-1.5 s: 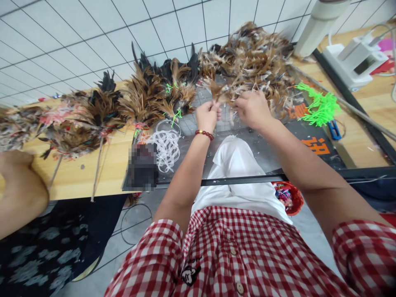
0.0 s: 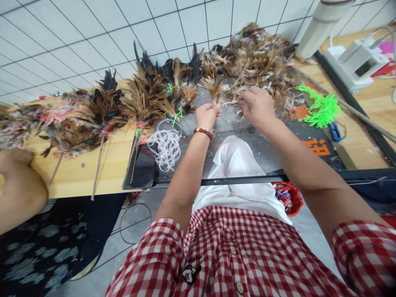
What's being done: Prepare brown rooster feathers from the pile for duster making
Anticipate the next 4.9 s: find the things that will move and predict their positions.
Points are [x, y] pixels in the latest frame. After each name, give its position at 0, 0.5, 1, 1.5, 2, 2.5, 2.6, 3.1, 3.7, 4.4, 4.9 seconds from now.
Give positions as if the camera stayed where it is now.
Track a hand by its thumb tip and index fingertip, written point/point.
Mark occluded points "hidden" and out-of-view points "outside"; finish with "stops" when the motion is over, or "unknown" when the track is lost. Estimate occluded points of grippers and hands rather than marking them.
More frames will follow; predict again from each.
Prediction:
small bunch of brown feathers: [214, 91] [222, 98] [227, 99] [210, 90] [208, 91] [215, 93] [224, 95] [226, 100] [208, 85] stops
left hand: [221, 103]/[219, 109] [226, 109]/[226, 113] [232, 111]/[231, 116] [219, 98]/[218, 104] [214, 101]/[215, 105] [223, 103]/[223, 108] [226, 106]/[227, 110] [225, 111]/[226, 116] [215, 98]/[217, 100] [219, 98]/[220, 102] [216, 96]/[217, 101]
right hand: [241, 100]/[237, 102] [237, 106]/[232, 109] [231, 106]/[230, 108] [234, 116]/[229, 118] [229, 100]/[228, 101] [237, 107]/[233, 108] [235, 111]/[231, 112] [234, 103]/[232, 104] [227, 99]/[226, 103] [225, 94]/[221, 96] [230, 87]/[231, 87]

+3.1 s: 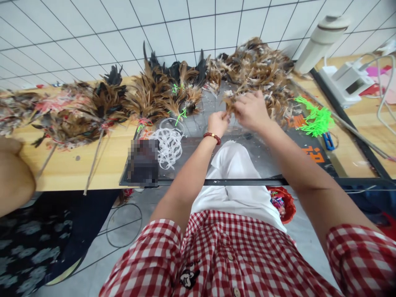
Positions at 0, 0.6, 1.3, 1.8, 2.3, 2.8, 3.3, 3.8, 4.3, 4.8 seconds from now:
small bunch of brown feathers: [230, 104] [214, 89] [216, 89] [215, 89] [214, 89] [217, 90] [219, 91] [220, 93] [212, 88] [217, 89]
left hand: [228, 115]/[229, 120] [219, 101]/[221, 104] [224, 102]/[224, 105] [220, 100]/[221, 104] [220, 99]/[221, 102] [222, 102]/[223, 105] [225, 104]/[224, 106] [225, 104]/[224, 106] [220, 98]/[220, 100] [225, 102]/[224, 105]
right hand: [237, 107]/[235, 108] [231, 104]/[229, 108] [229, 99]/[225, 101] [235, 92]/[235, 92] [225, 105]/[223, 100] [224, 103]/[225, 103] [227, 103]/[226, 101] [230, 105]/[225, 107] [233, 91]/[233, 93] [225, 100]/[226, 101]

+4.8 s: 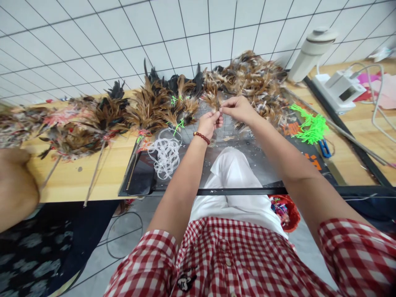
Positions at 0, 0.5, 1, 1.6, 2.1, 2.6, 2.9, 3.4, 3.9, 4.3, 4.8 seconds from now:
right hand: [221, 110]/[221, 111] [221, 109]/[225, 108] [217, 108]/[222, 108] [218, 110]/[223, 110] [236, 114]/[232, 115] [226, 114]/[225, 115] [228, 116]/[226, 117] [228, 114]/[227, 117] [225, 117]/[222, 118] [226, 113]/[223, 114] [229, 119]/[223, 118]

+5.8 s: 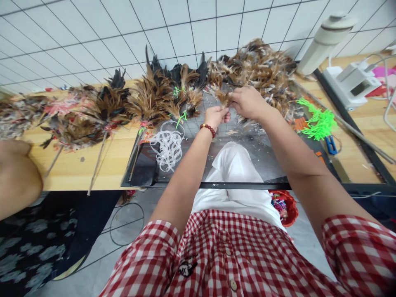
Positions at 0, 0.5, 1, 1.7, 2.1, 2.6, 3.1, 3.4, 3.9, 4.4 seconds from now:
small bunch of brown feathers: [223, 97] [215, 95] [217, 96] [225, 99] [226, 101] [224, 101] [214, 94] [215, 95] [217, 98] [230, 101]
left hand: [230, 108]/[228, 112] [225, 102]/[224, 106] [225, 104]/[225, 107] [232, 111]/[230, 114] [234, 112]/[231, 115] [232, 109]/[228, 113] [222, 106]/[222, 107] [223, 106]/[223, 106] [225, 106]/[223, 109] [225, 115]/[225, 118]
right hand: [231, 104]/[225, 104] [239, 111]/[234, 112] [234, 104]/[228, 106] [234, 105]/[228, 104] [237, 102]/[231, 98] [237, 120]/[242, 121] [245, 106]/[238, 107] [237, 113]/[232, 117] [236, 111]/[234, 115] [235, 104]/[236, 109]

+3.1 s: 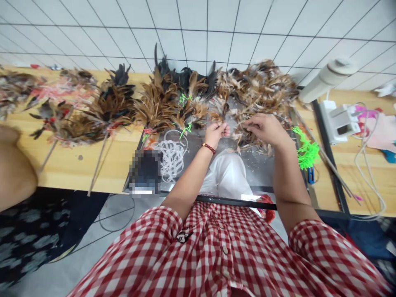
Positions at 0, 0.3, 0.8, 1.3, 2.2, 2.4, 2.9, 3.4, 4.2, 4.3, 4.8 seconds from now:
small bunch of brown feathers: [220, 111] [221, 112] [222, 115] [234, 120] [232, 118] [233, 120] [222, 113] [222, 114] [224, 114] [223, 114] [226, 116]
left hand: [226, 123]/[226, 125] [227, 123]/[227, 125] [229, 123]/[227, 127] [227, 131]/[227, 135] [233, 129]/[231, 132] [234, 132]/[232, 137] [228, 123]/[226, 127] [232, 122]/[227, 127] [234, 123]/[229, 129] stops
right hand: [247, 129]/[241, 127] [239, 133]/[233, 135] [238, 130]/[235, 133] [238, 125]/[238, 127] [236, 131]/[236, 133] [236, 130]/[235, 132] [235, 145]/[235, 148] [233, 125]/[237, 125] [228, 126]/[234, 127] [231, 124]/[237, 124] [231, 119]/[235, 122]

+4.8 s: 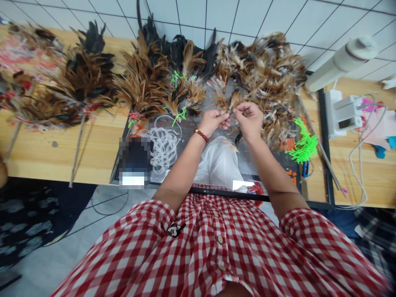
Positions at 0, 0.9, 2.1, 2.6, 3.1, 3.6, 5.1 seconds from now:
small bunch of brown feathers: [225, 102] [223, 100] [230, 102] [220, 92] [225, 101] [228, 101] [218, 94]
left hand: [234, 113]/[228, 118] [232, 111]/[227, 115] [235, 116]/[229, 120] [225, 106]/[224, 110] [230, 112]/[227, 116] [227, 114]/[225, 118] [223, 107]/[223, 111]
right hand: [231, 106]/[235, 110] [236, 103]/[243, 107] [228, 111]/[231, 113] [231, 120]/[228, 122] [234, 115]/[232, 115] [231, 115]/[233, 112] [237, 118]/[235, 112]

